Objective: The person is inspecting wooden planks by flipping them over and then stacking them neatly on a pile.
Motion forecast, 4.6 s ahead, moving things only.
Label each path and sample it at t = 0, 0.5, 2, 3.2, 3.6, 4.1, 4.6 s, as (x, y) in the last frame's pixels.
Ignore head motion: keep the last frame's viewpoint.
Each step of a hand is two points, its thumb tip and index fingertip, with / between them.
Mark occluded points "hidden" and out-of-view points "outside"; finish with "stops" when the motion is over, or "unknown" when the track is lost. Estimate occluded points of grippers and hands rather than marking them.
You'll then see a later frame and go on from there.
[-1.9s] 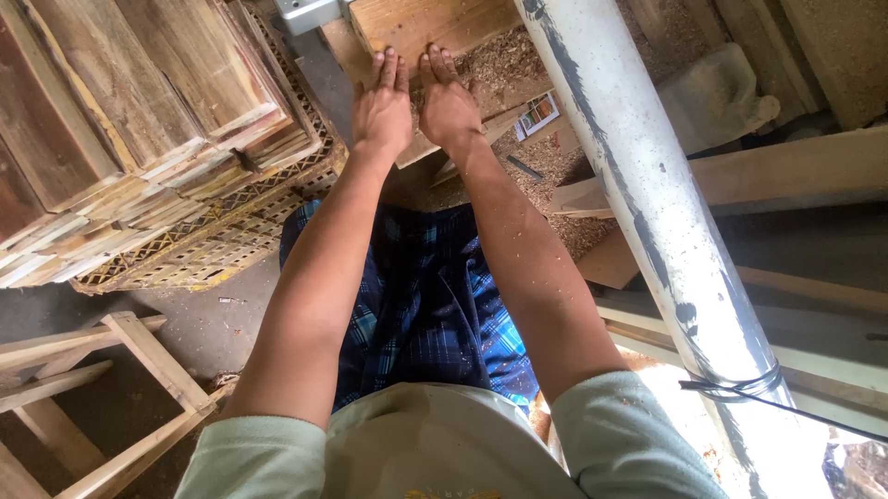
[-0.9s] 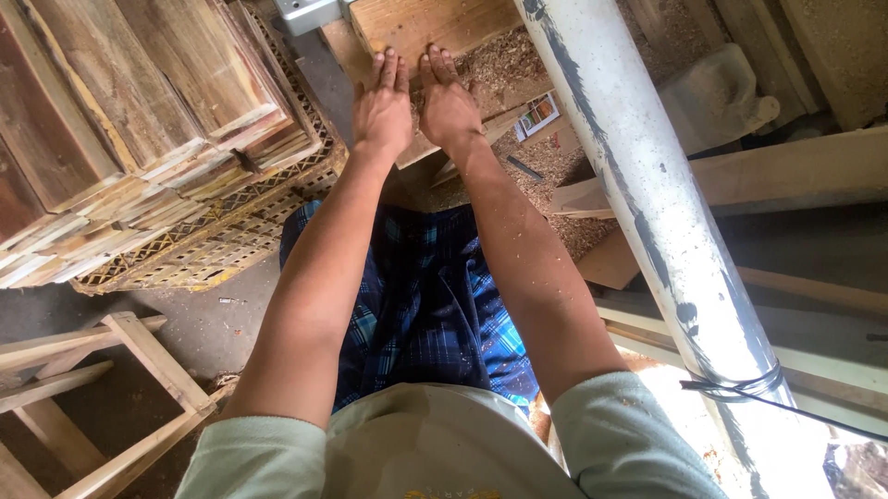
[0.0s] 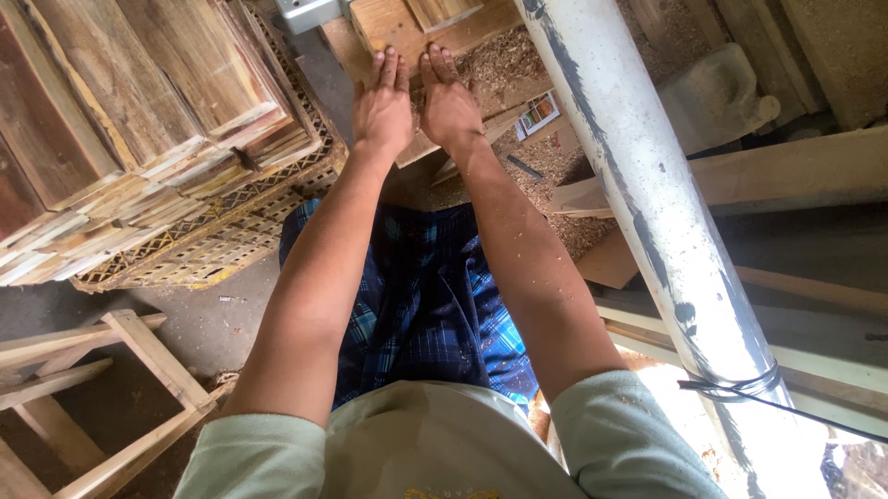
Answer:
pale streaked wooden plank: (444, 12) (447, 11) (409, 102) (424, 133) (425, 166) (432, 168) (329, 131)
left hand: (383, 111)/(400, 57) (415, 51)/(428, 46) (395, 192)/(386, 161) (379, 232)/(387, 220) (379, 244)/(378, 212) (380, 245)/(380, 216) (331, 226)/(317, 193)
right hand: (444, 107)/(424, 51) (486, 32)/(504, 2) (440, 190)/(442, 162) (354, 272)/(338, 224) (477, 81)/(523, 31) (482, 81)/(504, 31) (379, 219)/(383, 184)

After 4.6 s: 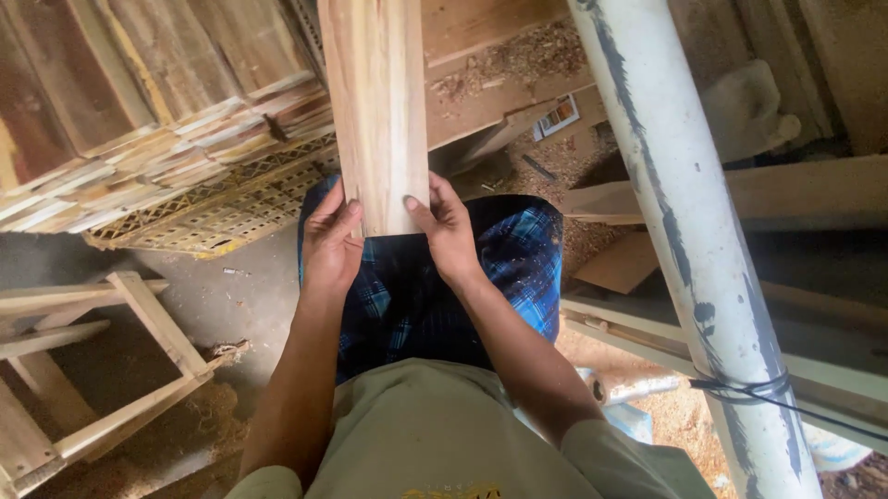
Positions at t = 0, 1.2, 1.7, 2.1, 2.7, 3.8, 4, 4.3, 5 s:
pale streaked wooden plank: (377, 104) (5, 141) (19, 136) (23, 133) (14, 127) (35, 119) stops
left hand: (359, 203)/(348, 169) (14, 193)/(22, 179) (25, 184)/(31, 181) (16, 171)/(28, 174) (5, 170)/(25, 170) (238, 120)/(208, 82) (355, 91)/(336, 53) (439, 69)/(436, 15) (455, 90)/(449, 20)
right hand: (407, 199)/(414, 166) (58, 182)/(80, 124) (104, 165)/(74, 111) (90, 153)/(64, 93) (93, 160)/(75, 100) (327, 117)/(318, 73) (413, 93)/(420, 46) (484, 59)/(502, 20) (469, 35)/outside

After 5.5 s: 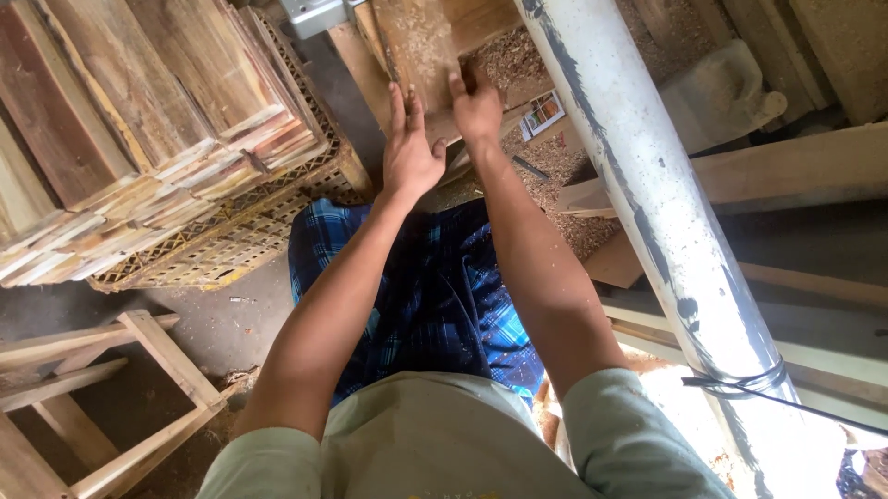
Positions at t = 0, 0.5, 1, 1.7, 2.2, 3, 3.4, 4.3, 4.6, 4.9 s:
brown wooden plank with orange spot: (419, 49) (418, 77) (421, 96) (417, 107) (428, 121) (409, 162) (396, 126) (257, 129) (124, 167) (84, 168)
left hand: (442, 141)/(411, 87) (399, 143)/(374, 131) (376, 173)/(380, 153) (364, 197)/(368, 184) (369, 209)/(370, 182) (357, 221)/(357, 199) (353, 205)/(359, 185) (271, 224)/(264, 197) (148, 244)/(149, 228) (100, 233)/(110, 226)
right hand: (452, 71)/(451, 72) (455, 136)/(451, 130) (389, 227)/(391, 188) (362, 242)/(341, 188) (344, 213)/(328, 168) (415, 107)/(411, 58) (413, 177)/(430, 152) (329, 219)/(328, 165) (211, 230)/(198, 178) (163, 227)/(150, 169)

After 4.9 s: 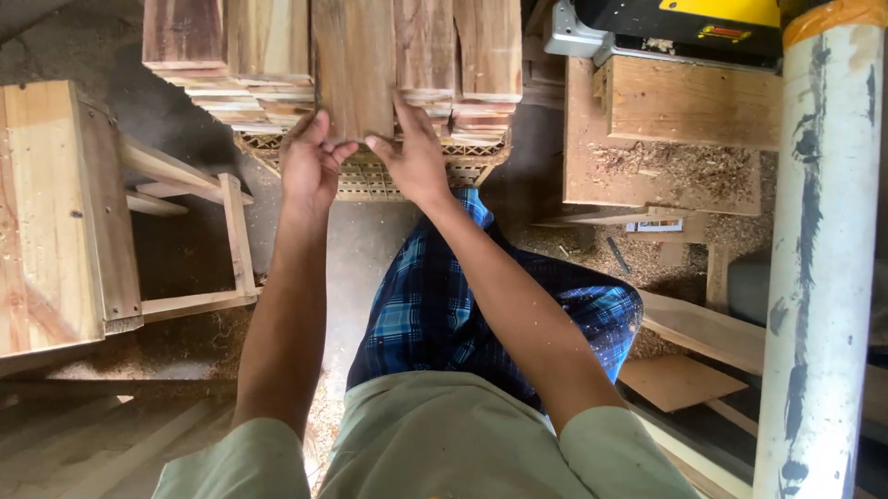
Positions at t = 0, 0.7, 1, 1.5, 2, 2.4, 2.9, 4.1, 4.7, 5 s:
brown wooden plank with orange spot: (354, 58) (350, 40) (352, 40) (359, 11) stops
left hand: (326, 114)/(330, 112) (327, 82)/(312, 45) (325, 78)/(314, 44) (324, 82)/(313, 45) (331, 80)/(314, 46) (334, 81)/(318, 45) (389, 108)/(364, 63) (579, 154)/(634, 120) stops
right hand: (371, 138)/(396, 88) (356, 95)/(366, 46) (358, 84)/(369, 32) (377, 82)/(372, 36) (382, 79)/(374, 33) (377, 87)/(389, 33) (413, 128)/(413, 82) (643, 191)/(664, 131) (640, 177)/(661, 130) (642, 180)/(662, 130)

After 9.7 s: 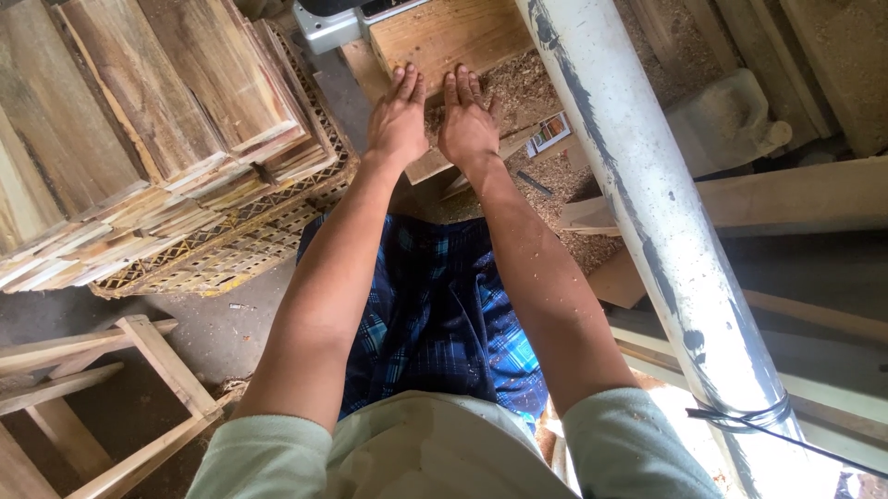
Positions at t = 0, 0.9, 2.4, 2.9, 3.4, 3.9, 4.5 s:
golden wooden plank with dark edges: hidden hidden hidden (482, 14) (482, 14) (495, 16) (475, 72)
left hand: (406, 126)/(421, 71) (408, 126)/(422, 71) (407, 125)/(421, 71) (410, 131)/(421, 74) (448, 88)/(453, 30) (474, 76)/(481, 35) (454, 143)/(450, 105)
right hand: (456, 124)/(448, 71) (460, 125)/(449, 71) (454, 123)/(450, 71) (455, 118)/(448, 72) (499, 61)/(514, 24) (500, 43)/(492, 39) (474, 118)/(471, 117)

